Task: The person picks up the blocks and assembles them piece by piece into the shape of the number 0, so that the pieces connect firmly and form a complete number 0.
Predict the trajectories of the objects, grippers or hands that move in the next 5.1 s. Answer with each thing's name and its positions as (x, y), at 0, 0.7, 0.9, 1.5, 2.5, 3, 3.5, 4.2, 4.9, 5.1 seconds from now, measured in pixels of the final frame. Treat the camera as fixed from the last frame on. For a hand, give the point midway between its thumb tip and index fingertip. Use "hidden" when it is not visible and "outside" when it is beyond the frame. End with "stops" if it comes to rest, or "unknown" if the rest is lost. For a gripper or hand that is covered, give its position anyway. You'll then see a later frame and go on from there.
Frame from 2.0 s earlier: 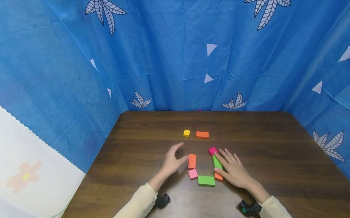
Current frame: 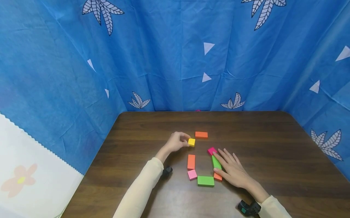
yellow cube block: (191, 142) (193, 150) stops
left hand: (190, 142) (192, 151) (192, 151) (192, 151) (194, 163) unknown

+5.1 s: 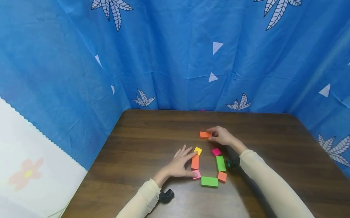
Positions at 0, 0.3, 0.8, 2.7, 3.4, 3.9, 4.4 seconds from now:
orange rectangular block: (206, 135) (206, 135) (205, 135) (205, 148) stops
right hand: (208, 135) (209, 136) (209, 137) (207, 148) stops

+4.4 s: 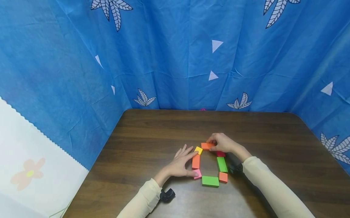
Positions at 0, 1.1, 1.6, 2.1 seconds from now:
right hand: (208, 148) (224, 155) (222, 154) (221, 151)

